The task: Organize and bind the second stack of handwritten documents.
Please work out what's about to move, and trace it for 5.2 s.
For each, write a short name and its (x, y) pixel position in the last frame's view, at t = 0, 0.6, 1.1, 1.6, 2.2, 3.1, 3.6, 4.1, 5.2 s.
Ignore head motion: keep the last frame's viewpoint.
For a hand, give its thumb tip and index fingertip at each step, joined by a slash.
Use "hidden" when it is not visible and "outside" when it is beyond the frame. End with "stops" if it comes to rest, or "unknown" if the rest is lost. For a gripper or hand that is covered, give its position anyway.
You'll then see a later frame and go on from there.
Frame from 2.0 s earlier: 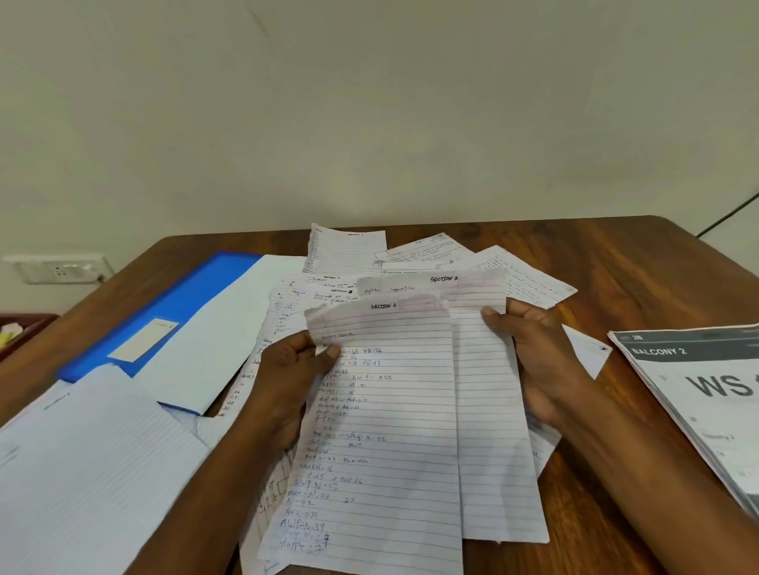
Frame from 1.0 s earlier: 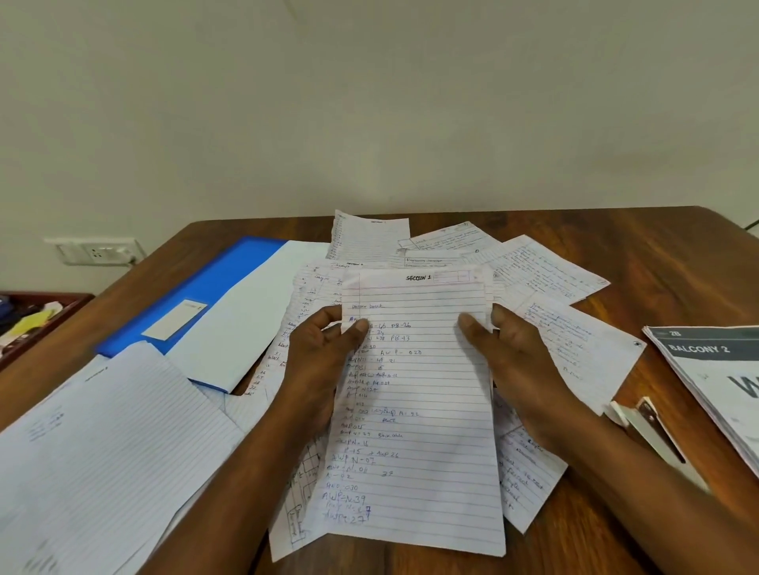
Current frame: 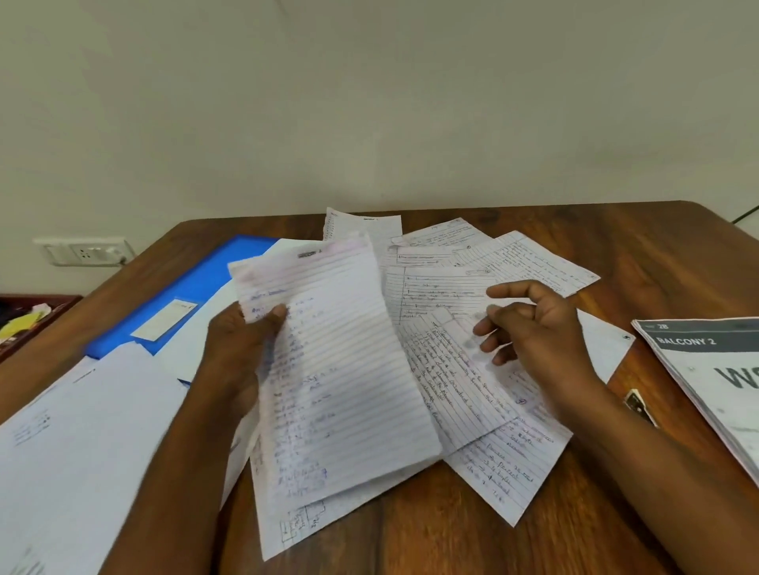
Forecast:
stack of lined sheets headed Section 1: (338, 368) (302, 360) (299, 359) (297, 358) (293, 358) (240, 377) (259, 379) (263, 378) (259, 382)
handwritten sheet headed Section 3: (346, 305) (346, 305) (346, 305) (346, 305) (346, 305) (346, 305) (346, 305) (346, 305) (349, 324)
left hand: (283, 301)/(279, 290) (257, 308)/(274, 287) unknown
right hand: (494, 306)/(488, 291) (581, 281)/(600, 281) (667, 311)/(659, 308) (587, 303)/(587, 296) (450, 372)/(446, 325) (432, 355)/(430, 337) (351, 300)/(364, 267) (354, 303)/(368, 263) (350, 293)/(357, 285)

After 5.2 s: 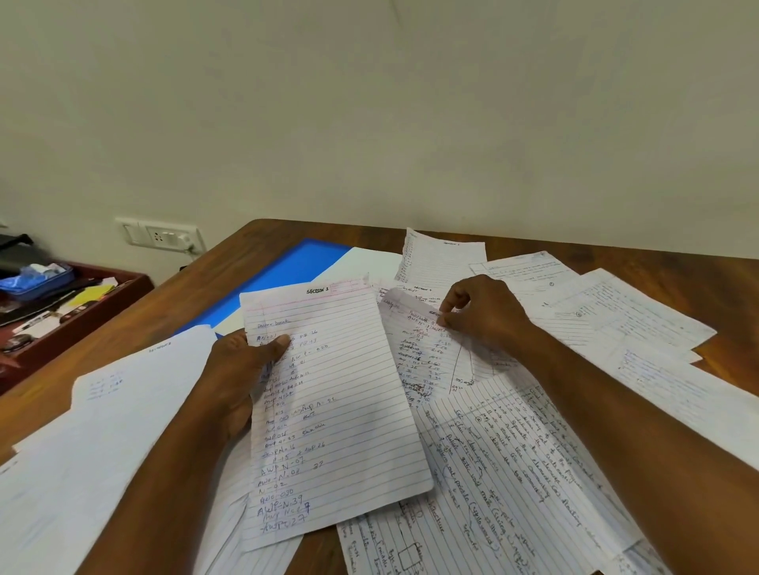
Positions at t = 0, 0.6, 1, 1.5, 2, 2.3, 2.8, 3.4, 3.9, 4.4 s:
stack of lined sheets headed Section 1: (332, 405) (332, 406) (331, 401) (341, 394) (337, 390) (340, 389) (418, 425) (448, 457) (460, 465) (489, 481)
handwritten sheet headed Section 3: (425, 353) (422, 362) (426, 344) (441, 305) (478, 237) (512, 250) (560, 432) (564, 481) (587, 490) (595, 500)
left hand: (289, 338)/(290, 324) (291, 334)/(290, 322) (290, 335)/(291, 321) (300, 325)/(299, 304) (295, 321)/(293, 298) (303, 314)/(296, 294) (387, 336)/(380, 308) (420, 366)/(417, 343) (436, 367)/(431, 348) (454, 377)/(460, 360)
right hand: (434, 321)/(443, 314) (450, 354)/(446, 320) (438, 292)/(446, 286) (463, 245)/(476, 242) (568, 149)/(566, 149) (643, 141)/(632, 143) (636, 310)/(620, 311) (612, 335)/(594, 351) (623, 330)/(603, 343) (633, 314)/(570, 329)

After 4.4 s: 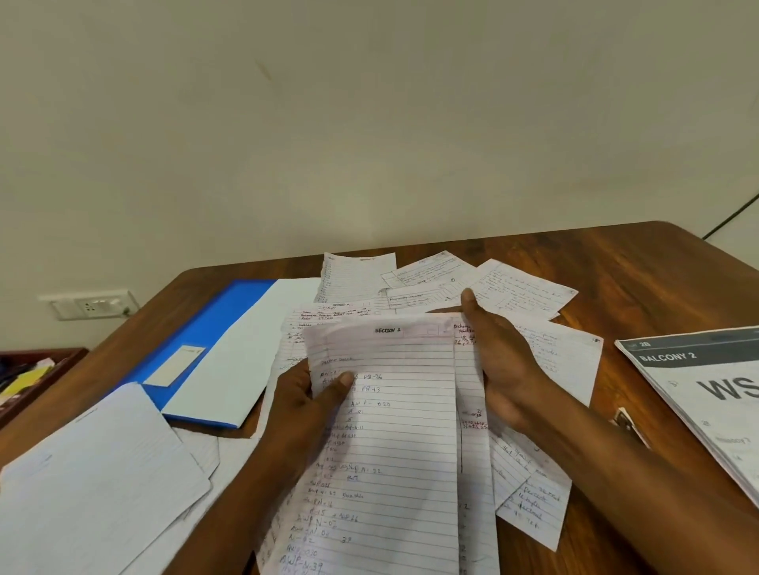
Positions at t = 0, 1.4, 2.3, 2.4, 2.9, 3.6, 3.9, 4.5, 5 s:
stack of lined sheets headed Section 1: (382, 451) (404, 445) (415, 445) (413, 442) (410, 433) (386, 422) (297, 384) (278, 389) (281, 392)
red-ink sheet headed Section 4: (294, 344) (294, 344) (294, 344) (294, 344) (294, 344) (294, 344) (294, 344) (294, 344) (328, 331)
left hand: (348, 373)/(352, 358) (369, 363)/(336, 336) (380, 389)/(378, 369) (381, 393)/(382, 377) (370, 378)/(367, 363) (342, 365)/(350, 359) (242, 345)/(244, 343) (224, 359)/(224, 357) (230, 357)/(228, 356)
right hand: (462, 292)/(428, 314) (442, 334)/(433, 316) (443, 327)/(432, 311) (443, 328)/(432, 312) (427, 348)/(413, 329) (424, 342)/(415, 330) (396, 326)/(399, 311) (353, 324)/(356, 292) (354, 324)/(361, 293)

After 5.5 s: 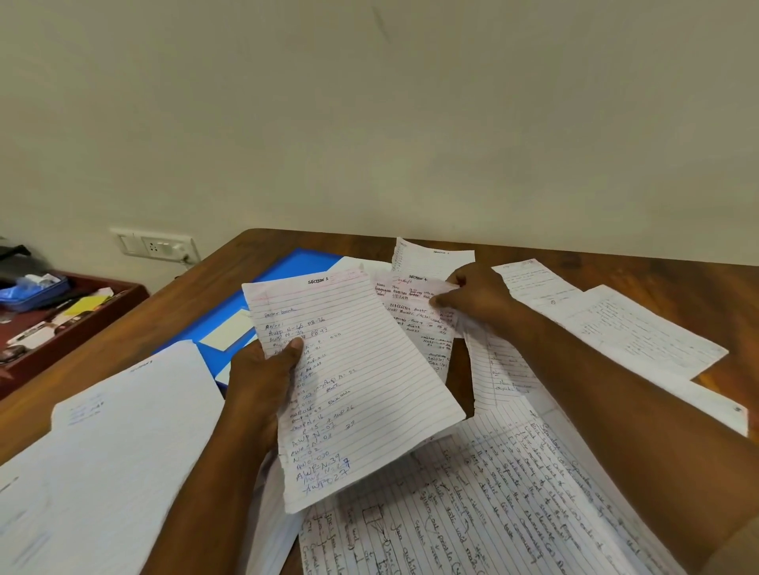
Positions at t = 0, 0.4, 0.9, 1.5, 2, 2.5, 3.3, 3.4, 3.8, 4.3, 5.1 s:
stack of lined sheets headed Section 1: (346, 385) (346, 378) (370, 385) (390, 401) (404, 414) (414, 427) (424, 451) (430, 451) (442, 446) (449, 440) (463, 439)
red-ink sheet headed Section 4: (421, 326) (425, 304) (521, 353) (576, 363) (585, 471) (598, 485) (621, 538) (627, 544) (635, 546) hidden hidden
left hand: (299, 335)/(296, 335) (298, 330)/(295, 329) (342, 325)/(332, 315) (360, 345)/(362, 340) (371, 351)/(370, 347) (389, 362)/(388, 353) (403, 374)/(403, 367) (403, 372)/(403, 368) (410, 372)/(406, 356) (412, 369)/(395, 341) (425, 367)/(390, 323)
right hand: (428, 303)/(444, 295) (458, 254)/(461, 257) (556, 242)/(548, 247) (634, 302)/(624, 297) (569, 325)/(560, 331) (555, 319)/(531, 319) (533, 333)/(500, 333) (534, 330)/(501, 329) (541, 329)/(504, 336) (494, 352)/(500, 329) (492, 370)/(493, 346)

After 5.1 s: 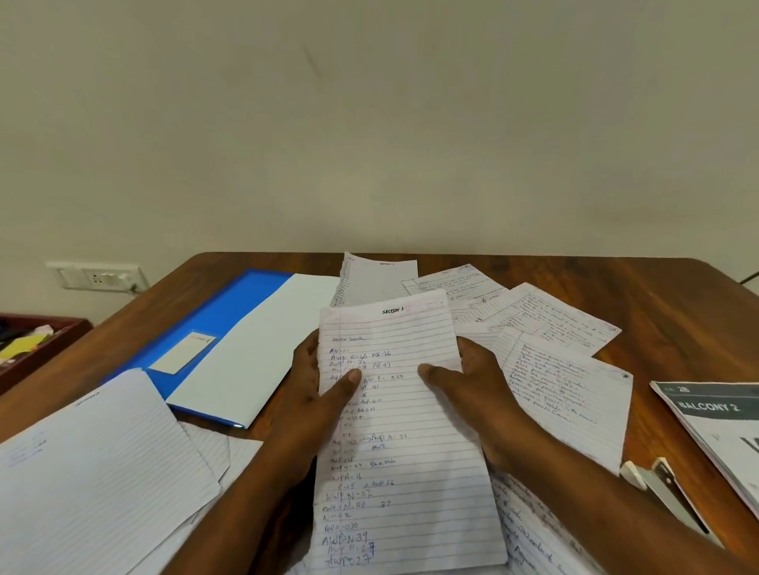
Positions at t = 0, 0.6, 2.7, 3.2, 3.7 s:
stack of lined sheets headed Section 1: (400, 429) (388, 417) (297, 373) (300, 380) (301, 383)
handwritten sheet with block diagram: (528, 533) (528, 533) (416, 517) (419, 516) (414, 500)
lined sheet with dense handwriting: (560, 409) (560, 409) (553, 430) (523, 417) (521, 410)
left hand: (362, 368)/(331, 332) (369, 396)/(363, 360) (293, 362)/(275, 352) (294, 364)/(273, 356) (294, 368)/(284, 368)
right hand: (421, 365)/(421, 343) (414, 367)/(422, 337) (549, 383)/(565, 352) (504, 378)/(535, 353) (522, 359)/(565, 352)

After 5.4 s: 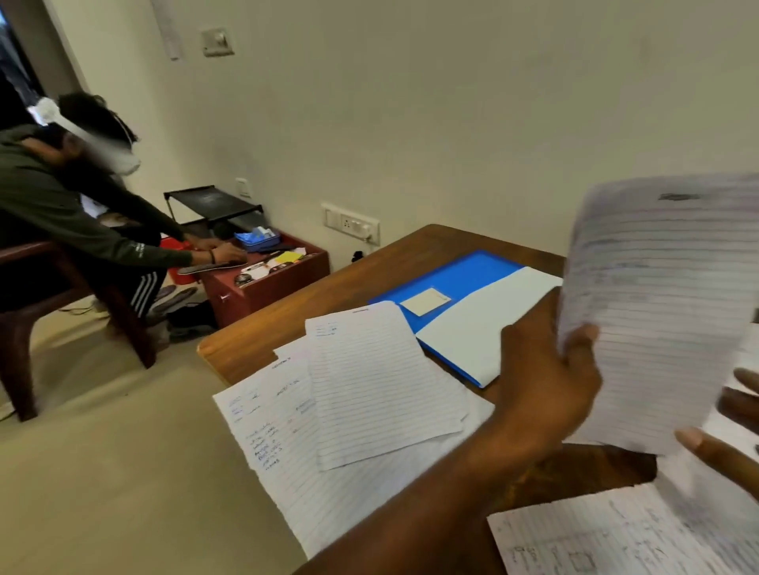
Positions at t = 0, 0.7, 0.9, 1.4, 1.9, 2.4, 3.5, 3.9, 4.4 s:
stack of lined sheets headed Section 1: hidden hidden hidden hidden outside outside outside (752, 482) (705, 457)

